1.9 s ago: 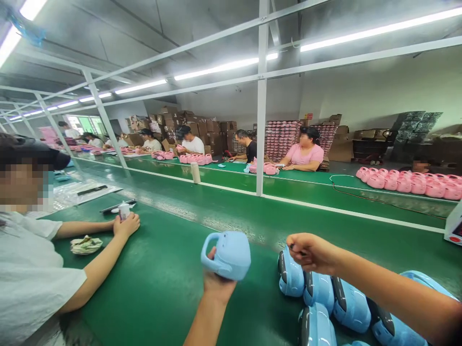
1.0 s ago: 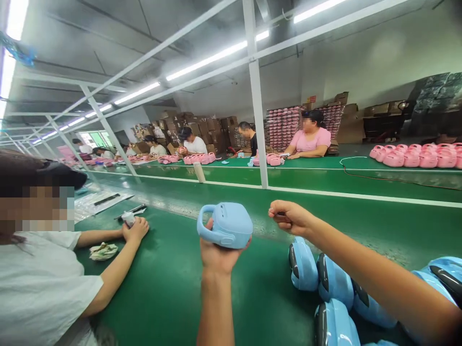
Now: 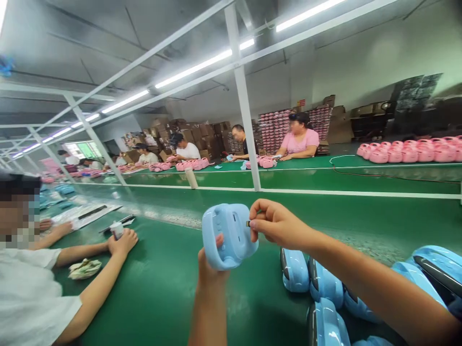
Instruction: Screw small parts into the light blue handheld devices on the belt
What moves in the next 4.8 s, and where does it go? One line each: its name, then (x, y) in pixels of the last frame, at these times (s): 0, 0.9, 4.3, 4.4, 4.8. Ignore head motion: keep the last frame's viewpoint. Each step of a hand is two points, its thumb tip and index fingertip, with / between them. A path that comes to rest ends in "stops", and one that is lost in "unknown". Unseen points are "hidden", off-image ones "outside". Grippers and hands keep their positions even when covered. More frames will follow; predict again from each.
light blue handheld device: (230, 235) (234, 239) (235, 247) stops
left hand: (221, 234)/(224, 223) (234, 239)/(224, 212) (230, 233)/(232, 240) stops
right hand: (247, 225)/(253, 220) (252, 238)/(254, 231) (284, 252)/(289, 245) (283, 252)/(289, 245) (273, 249)/(277, 242)

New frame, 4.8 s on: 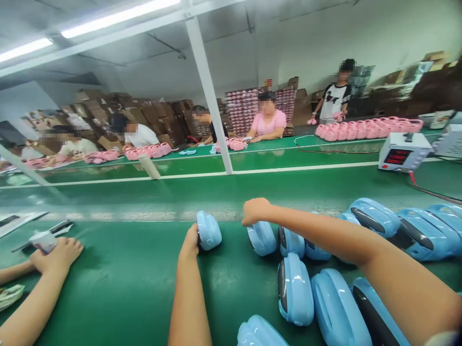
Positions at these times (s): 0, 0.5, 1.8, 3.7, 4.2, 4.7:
light blue handheld device: (209, 231) (186, 238) stops
light blue handheld device: (261, 236) (259, 220) (171, 209) (221, 231) (216, 224) (215, 227)
right hand: (246, 225)/(250, 218) (245, 214)/(257, 209) unknown

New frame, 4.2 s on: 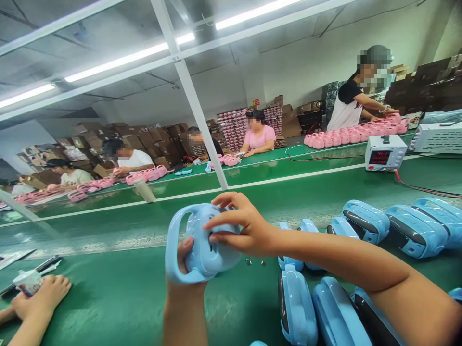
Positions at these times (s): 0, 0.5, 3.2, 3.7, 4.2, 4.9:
light blue handheld device: (204, 242) (204, 246) (208, 251) stops
light blue handheld device: (290, 259) (290, 259) (290, 259) (290, 259) (290, 259) (278, 237)
left hand: (193, 234)/(197, 222) (195, 238)/(200, 216) (157, 250)/(149, 256) (206, 224)/(205, 221) (241, 228)/(241, 224) (266, 245)/(271, 224)
right hand: (209, 240)/(205, 227) (214, 243)/(204, 205) (253, 256)/(248, 260) unknown

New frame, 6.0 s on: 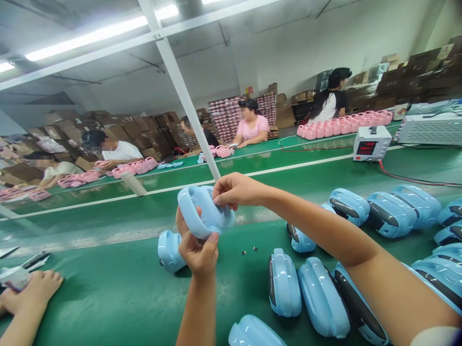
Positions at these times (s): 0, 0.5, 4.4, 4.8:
light blue handheld device: (206, 211) (206, 219) (188, 237) (188, 237)
light blue handheld device: (256, 333) (256, 333) (235, 203) (214, 217)
left hand: (214, 230)/(204, 216) (183, 223)/(190, 209) (227, 221)/(228, 209) (209, 214)/(217, 205)
right hand: (213, 203)/(215, 200) (210, 216)/(202, 190) (201, 226)/(201, 229) (208, 201)/(212, 199)

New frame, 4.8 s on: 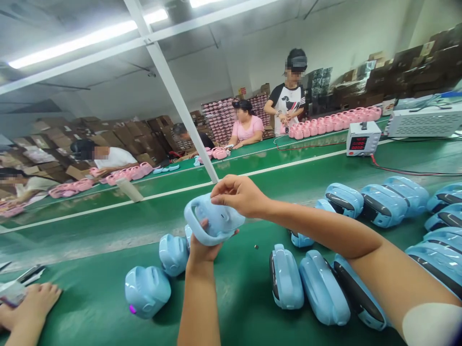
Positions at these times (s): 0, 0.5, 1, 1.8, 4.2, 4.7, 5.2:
light blue handheld device: (214, 217) (195, 222) (203, 223) (206, 228) (228, 233) stops
left hand: (210, 215)/(217, 205) (200, 225)/(195, 204) (204, 229)/(200, 211) (197, 228)/(208, 210) (228, 226)/(226, 225) (223, 234)/(223, 238) (288, 277)/(272, 247)
right hand: (209, 201)/(212, 199) (217, 212)/(220, 212) (226, 219)/(231, 220) (211, 225)/(199, 194) unknown

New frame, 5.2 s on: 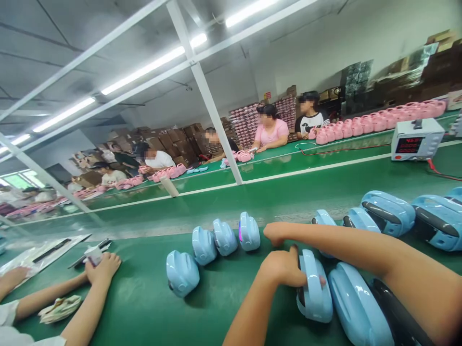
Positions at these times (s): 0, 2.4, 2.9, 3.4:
light blue handheld device: (314, 284) hidden hidden (240, 220)

